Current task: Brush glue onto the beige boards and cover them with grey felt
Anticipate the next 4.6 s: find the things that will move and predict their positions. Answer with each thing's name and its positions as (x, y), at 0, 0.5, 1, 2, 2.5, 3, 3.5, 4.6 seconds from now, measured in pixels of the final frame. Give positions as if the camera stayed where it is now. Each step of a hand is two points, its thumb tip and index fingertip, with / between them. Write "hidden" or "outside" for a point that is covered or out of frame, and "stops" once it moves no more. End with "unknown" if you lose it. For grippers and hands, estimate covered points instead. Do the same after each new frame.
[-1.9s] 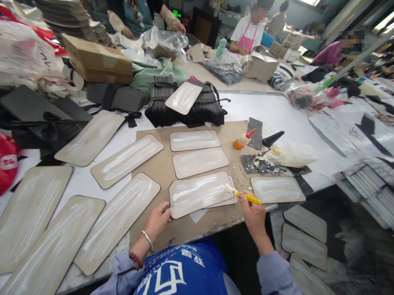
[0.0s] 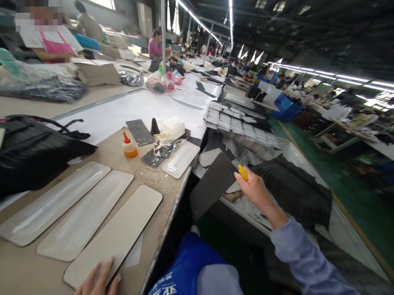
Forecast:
yellow-handled glue brush: (243, 172) (249, 200) (213, 191) (139, 192) (132, 223) (128, 232) (126, 234) (100, 279)
beige board with dark backing: (213, 185) (256, 192) hidden hidden hidden hidden hidden hidden
right hand: (236, 175)/(239, 178) (253, 203)/(254, 206) (203, 186)/(200, 190) (131, 190)/(139, 189) (130, 228)/(131, 227) (123, 241)/(122, 237) (123, 242)/(123, 238) (98, 293)/(105, 284)

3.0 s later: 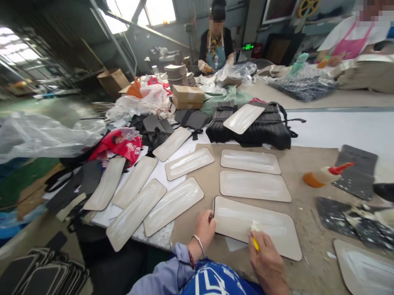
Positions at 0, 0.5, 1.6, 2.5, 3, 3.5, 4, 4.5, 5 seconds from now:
yellow-handled glue brush: (255, 238) (252, 237) (218, 223) (256, 234) (297, 246) (238, 232) (241, 213) (276, 224) (263, 242)
beige board with dark backing: (256, 226) (256, 226) (246, 224) (269, 221) (286, 219) (246, 223) stops
left hand: (211, 222)/(215, 218) (211, 221)/(215, 216) (213, 223)/(214, 221) (209, 228)/(212, 226) (210, 223)/(212, 226) (217, 226)/(220, 224) (212, 230)/(218, 225) stops
right hand: (248, 238)/(248, 232) (247, 237)/(247, 233) (213, 227)/(216, 228) unknown

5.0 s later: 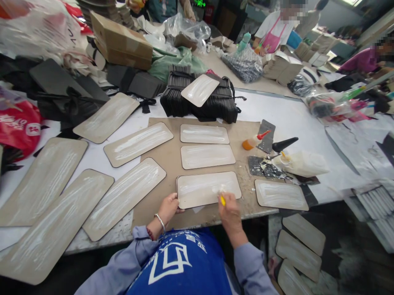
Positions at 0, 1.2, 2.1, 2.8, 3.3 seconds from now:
yellow-handled glue brush: (222, 197) (229, 205) (208, 186) (254, 203) (227, 202)
right hand: (219, 198)/(217, 196) (232, 201)/(231, 200) (214, 183)/(210, 183) (254, 199)/(250, 198) (225, 201)/(221, 199)

